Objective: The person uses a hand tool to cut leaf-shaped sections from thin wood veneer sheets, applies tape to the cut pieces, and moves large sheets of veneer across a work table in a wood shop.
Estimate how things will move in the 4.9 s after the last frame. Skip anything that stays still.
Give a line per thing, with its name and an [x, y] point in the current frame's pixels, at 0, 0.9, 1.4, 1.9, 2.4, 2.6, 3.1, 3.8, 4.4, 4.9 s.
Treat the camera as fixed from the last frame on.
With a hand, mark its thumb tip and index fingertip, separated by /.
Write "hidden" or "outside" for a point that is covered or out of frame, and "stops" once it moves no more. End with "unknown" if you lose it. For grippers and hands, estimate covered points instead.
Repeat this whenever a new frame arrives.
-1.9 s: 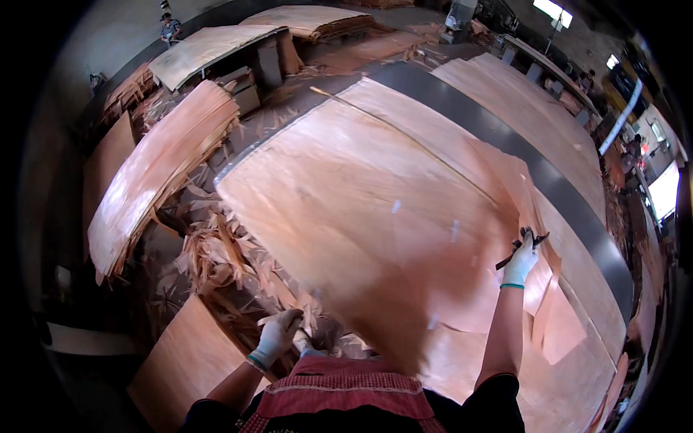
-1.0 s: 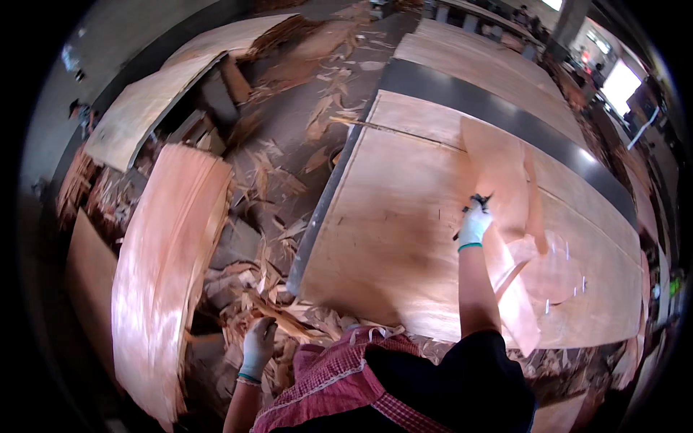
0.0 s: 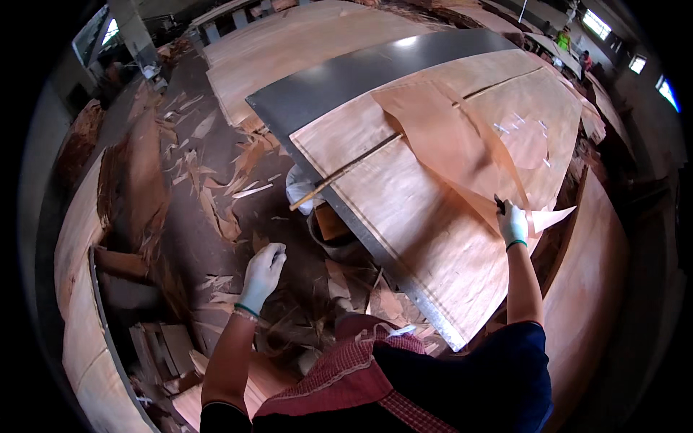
small black knife: [500, 206] [401, 196] [367, 156] [365, 136] [366, 158] [363, 159] [296, 100] [399, 263] [410, 261] [374, 229]
narrow pinkish veneer sheet: [460, 157] [407, 124] [400, 118] [402, 102] [408, 121] [397, 111] [383, 80] [403, 125] [408, 114] [399, 120]
long bamboo stick: [398, 134] [366, 88] [380, 77] stops
left hand: [286, 253]/[285, 246] [317, 114]/[314, 114] [379, 139]/[377, 146] [398, 93]/[396, 92] [415, 141]/[417, 144] [405, 51]/[405, 53] [378, 32]/[398, 43] [386, 105]/[382, 109] [400, 135]/[398, 136] [396, 113]/[395, 108]
right hand: [504, 209]/[509, 207] [401, 200]/[408, 200] [364, 156]/[370, 160] [364, 135]/[371, 139] [364, 160]/[373, 161] [359, 161]/[368, 161] [307, 102]/[308, 105] [394, 248]/[397, 256] [421, 250]/[417, 254] [375, 220]/[373, 222]

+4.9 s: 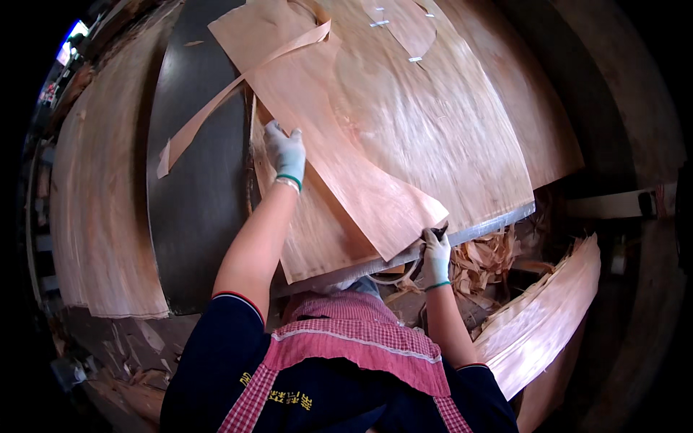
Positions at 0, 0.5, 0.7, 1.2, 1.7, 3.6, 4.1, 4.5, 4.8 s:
small black knife: [439, 234] [405, 212] [403, 214] [333, 154] [413, 221] [355, 174] [423, 209] [486, 270] [452, 317]
narrow pinkish veneer sheet: [319, 135] [296, 107] [304, 104] [314, 124] [314, 124] [299, 107] [287, 160] [240, 156] [240, 156]
left hand: [295, 131]/[285, 128] [355, 192]/[359, 174] [338, 160]/[342, 143] [324, 152]/[333, 135] [336, 168]/[333, 142] [333, 176]/[341, 170] [262, 203]/[264, 202] [173, 288]/[174, 267] [239, 299]/[239, 281]
right hand: [428, 229]/[428, 231] [399, 210]/[396, 207] [398, 216]/[404, 214] [333, 161]/[339, 161] [408, 225]/[414, 218] [359, 190]/[369, 178] [407, 221]/[411, 196] [479, 275]/[473, 272] [448, 323]/[442, 320]

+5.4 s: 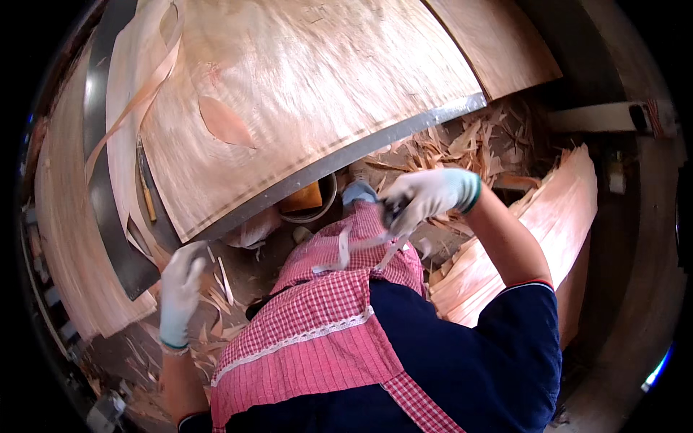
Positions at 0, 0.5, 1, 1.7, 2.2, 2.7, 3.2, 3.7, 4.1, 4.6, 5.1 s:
small black knife: [392, 208] [447, 28] [365, 49] [306, 121] [236, 64] [236, 79] [217, 110] [255, 108] [329, 17] outside outside
white tape strip: [384, 240] [422, 17] [324, 49] [268, 145] [227, 85] [219, 95] [211, 117] [251, 117] [320, 28] [342, 3] outside
left hand: [200, 259]/[203, 244] [372, 103]/[371, 98] [295, 59]/[294, 56] [236, 154]/[214, 158] [244, 134]/[205, 140] [218, 112]/[215, 97] [227, 132]/[207, 120] [245, 133]/[235, 113] [301, 54]/[296, 32] [275, 36]/[271, 28] [252, 49]/[239, 42]
right hand: [397, 234]/[391, 229] [433, 37]/[426, 34] [357, 62]/[355, 53] [305, 135]/[309, 134] [239, 78]/[245, 74] [236, 95]/[240, 89] [220, 115]/[222, 109] [252, 117]/[260, 114] [322, 27]/[328, 25] outside/[334, 1] outside

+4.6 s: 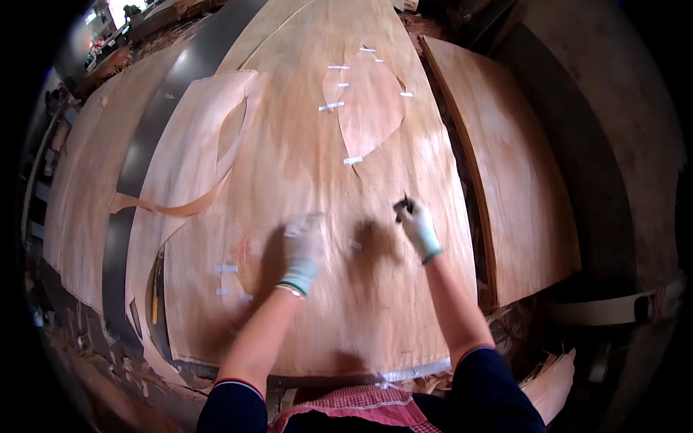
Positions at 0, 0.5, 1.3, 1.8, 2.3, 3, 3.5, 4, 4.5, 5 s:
small black knife: [406, 205] [385, 150] hidden hidden [375, 400] hidden outside outside [429, 381] [241, 322]
narrow pinkish veneer sheet: [179, 179] [179, 179] [155, 209] [156, 190] [237, 299] outside outside [548, 424] stops
large patched veneer sheet: [319, 168] [319, 168] [319, 168] [319, 168] [319, 168] [319, 168] [319, 168] [319, 168] [316, 183] [333, 163]
long bamboo stick: [156, 281] [156, 281] [156, 281] [156, 281] [156, 281] [177, 163] [165, 170] [227, 241] [226, 252] [223, 191]
leaf-shaped veneer patch: [233, 294] [233, 294] [233, 294] [233, 294] [233, 294] [233, 294] [233, 294] [233, 294] [233, 294] [266, 276]
white tape strip: [396, 216] [366, 154] [381, 154] stops
left hand: [318, 232]/[318, 218] [293, 232]/[285, 213] [183, 235]/[167, 228] [149, 210]/[149, 212] [348, 405]/[346, 403] [170, 292]/[160, 285] [168, 296]/[166, 299] [224, 368]/[226, 375] [197, 350]/[188, 350] [234, 368]/[222, 362]
right hand: [390, 206]/[390, 209] [375, 153]/[385, 160] [415, 325]/[391, 287] outside [370, 382]/[360, 376] outside outside outside [419, 380]/[416, 374] [226, 333]/[235, 326]

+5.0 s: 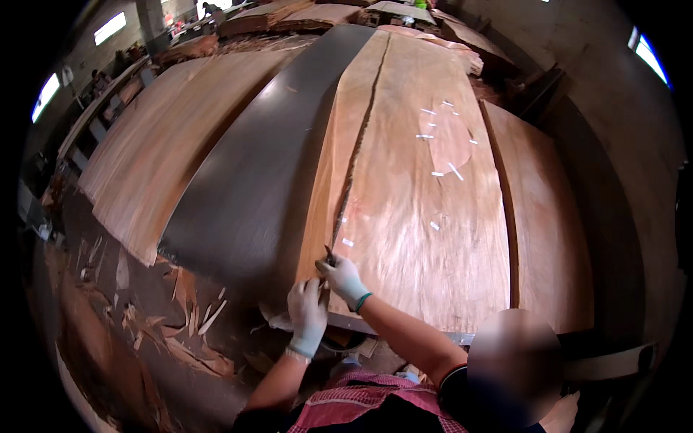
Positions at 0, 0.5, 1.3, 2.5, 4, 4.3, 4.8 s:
small black knife: [331, 259] [459, 276] [473, 279] [425, 304] [464, 344] [469, 351] [481, 345]
large patched veneer sheet: [412, 173] [422, 179] [445, 196] [464, 234] stops
long bamboo stick: [355, 157] [373, 326] [373, 327] hidden [388, 336] stops
leaf-shaped veneer patch: [357, 238] [383, 227] hidden [421, 266] stops
short white tape strip: hidden hidden hidden hidden [453, 341] [457, 340] [477, 346]
left hand: [314, 295]/[306, 286] [384, 334]/[381, 341] [378, 329]/[374, 330] [390, 253]/[388, 249] [431, 346]/[434, 343] [456, 338]/[457, 336] [476, 366]/[493, 328]
right hand: [317, 264]/[320, 265] [447, 277]/[445, 278] [464, 280]/[469, 277] [420, 306]/[420, 303] [453, 351]/[453, 355] [459, 356]/[457, 355] [485, 359]/[479, 346]

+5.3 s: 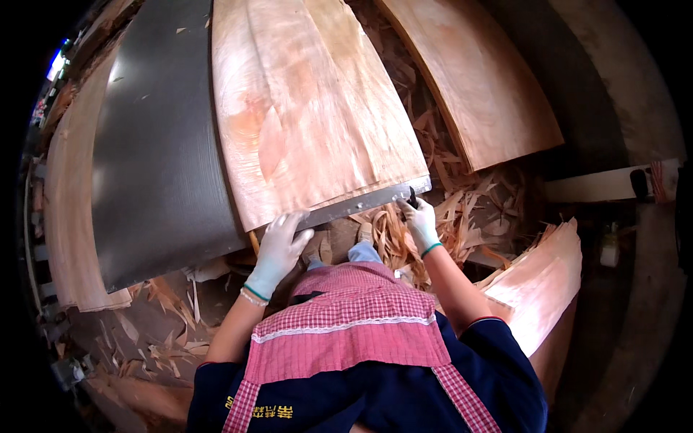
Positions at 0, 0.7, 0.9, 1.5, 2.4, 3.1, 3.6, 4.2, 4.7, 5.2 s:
small black knife: [413, 199] [447, 241] [346, 193] [368, 141] [582, 94] [567, 103] [563, 107] [553, 116] [541, 123] [541, 125]
large patched veneer sheet: [303, 87] [291, 66] [278, 54] [348, 37] [463, 12] [492, 50] [488, 51] [486, 65] [479, 72] [470, 87]
long bamboo stick: [254, 240] [258, 241] [251, 241] [345, 33] [577, 86] [564, 94] [572, 134] [563, 139] [553, 144] [549, 146]
left hand: [311, 234]/[304, 216] [264, 253]/[268, 249] [264, 236]/[271, 242] [392, 211]/[386, 208] [415, 164]/[420, 150] [445, 135]/[437, 134] [444, 143]/[437, 143] [465, 146]/[458, 146] [471, 154]/[464, 155] [467, 157]/[462, 160]
right hand: [397, 199]/[397, 203] [430, 234]/[429, 241] [337, 196]/[334, 188] [344, 140]/[348, 142] [576, 94]/[574, 96] [561, 102]/[561, 103] [558, 106]/[558, 107] [549, 114]/[549, 114] [540, 123]/[541, 121] [538, 126]/[540, 122]

